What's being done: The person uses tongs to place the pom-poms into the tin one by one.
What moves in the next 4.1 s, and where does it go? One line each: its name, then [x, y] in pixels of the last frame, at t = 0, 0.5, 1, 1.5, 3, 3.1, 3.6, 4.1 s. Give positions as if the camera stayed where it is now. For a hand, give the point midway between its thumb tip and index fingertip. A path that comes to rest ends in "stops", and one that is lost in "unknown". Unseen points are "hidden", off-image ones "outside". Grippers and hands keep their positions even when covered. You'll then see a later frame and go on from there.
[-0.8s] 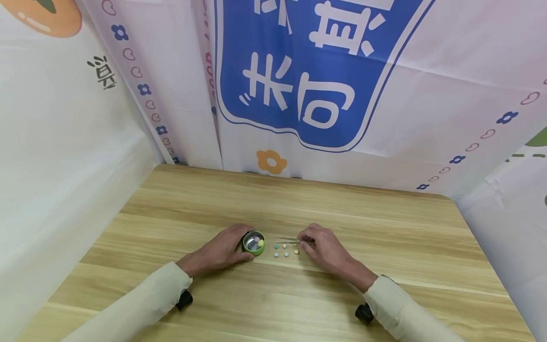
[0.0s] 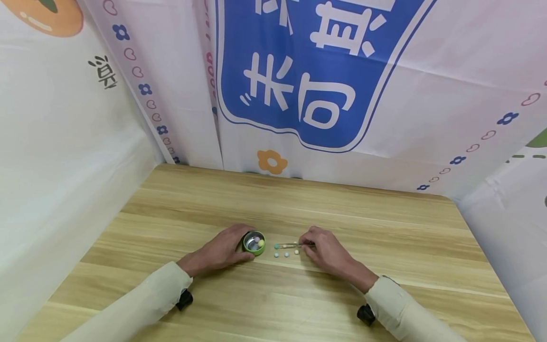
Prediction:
metal tongs: [294, 245] [294, 245] [294, 245] [292, 243] [281, 243] stops
teal blue pom-pom: [277, 246] [276, 247] [276, 246] [275, 243] [261, 243] [261, 244] [259, 245] [251, 243]
right hand: [293, 246] [293, 246] [293, 245] [292, 242] [279, 244] stops

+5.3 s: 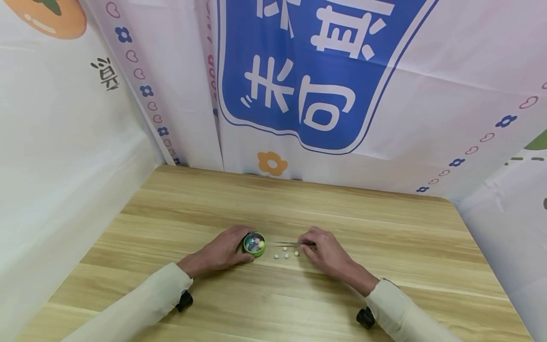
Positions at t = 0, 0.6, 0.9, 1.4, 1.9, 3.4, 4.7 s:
cream pom-pom: [285, 249] [285, 249] [285, 249] [284, 248] [285, 249] [278, 245] [266, 243]

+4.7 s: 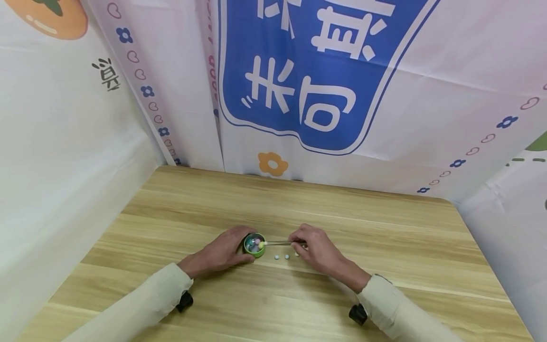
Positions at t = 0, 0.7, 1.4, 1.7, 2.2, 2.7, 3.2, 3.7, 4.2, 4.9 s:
metal tongs: [285, 243] [280, 247] [280, 247] [280, 247] [280, 247] [284, 246] [293, 245] [299, 246] [305, 245] [310, 245]
cream pom-pom: [266, 243] [260, 247] [259, 247] [259, 247] [249, 249] stops
right hand: [283, 243] [277, 247] [277, 248] [277, 249] [277, 248] [282, 247] [290, 246] [295, 248] [300, 247] [306, 247]

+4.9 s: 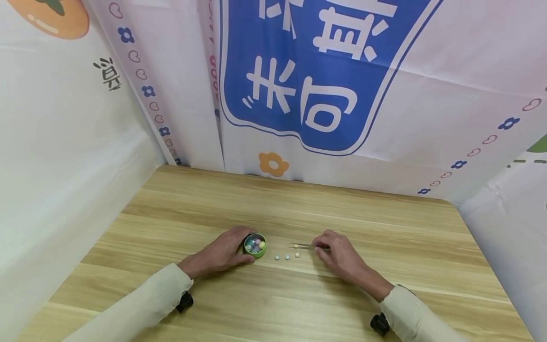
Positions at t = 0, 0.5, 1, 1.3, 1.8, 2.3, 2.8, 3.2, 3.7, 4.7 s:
metal tongs: [310, 246] [312, 247] [312, 247] [313, 248] [314, 249] [313, 248] [311, 247] [309, 245] [304, 242] [293, 243]
yellow pom-pom: [296, 246] [296, 246] [296, 246] [297, 247] [298, 248] [296, 248] [294, 247] [291, 244] [286, 241] [275, 241]
right hand: [306, 247] [308, 248] [309, 249] [310, 250] [311, 250] [310, 250] [307, 249] [305, 247] [299, 244] [289, 243]

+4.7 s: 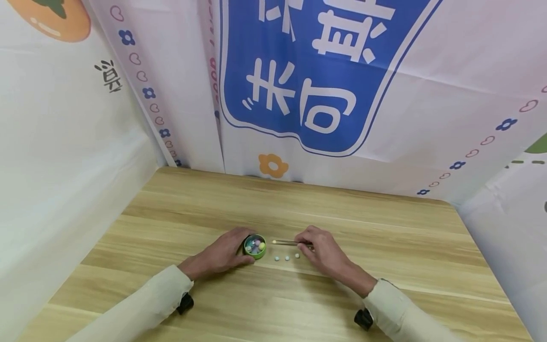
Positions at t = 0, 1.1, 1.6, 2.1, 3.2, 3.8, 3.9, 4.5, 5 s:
metal tongs: [293, 243] [282, 246] [281, 248] [281, 249] [287, 249] [293, 251] [294, 251] [296, 255] [297, 257]
yellow pom-pom: [274, 241] [263, 246] [262, 248] [261, 248] hidden hidden hidden hidden hidden
right hand: [289, 244] [279, 248] [276, 248] [277, 249] [283, 250] [290, 253] [292, 254] [294, 255] [295, 257]

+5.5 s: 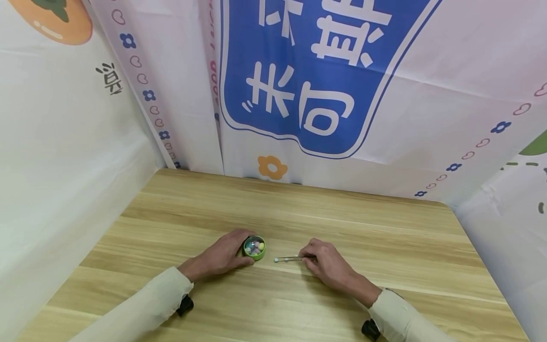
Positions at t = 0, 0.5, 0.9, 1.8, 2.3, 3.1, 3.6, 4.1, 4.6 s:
metal tongs: [296, 258] [295, 258] [294, 257] [288, 251] [283, 249] [282, 250] [283, 250] [286, 250] [291, 252]
pale blue pom-pom: [276, 259] [275, 259] [274, 258] [268, 251] [263, 249] [260, 250] hidden hidden hidden
right hand: [294, 258] [293, 258] [292, 257] [286, 251] [281, 250] [280, 250] [280, 251] [283, 252] [289, 254]

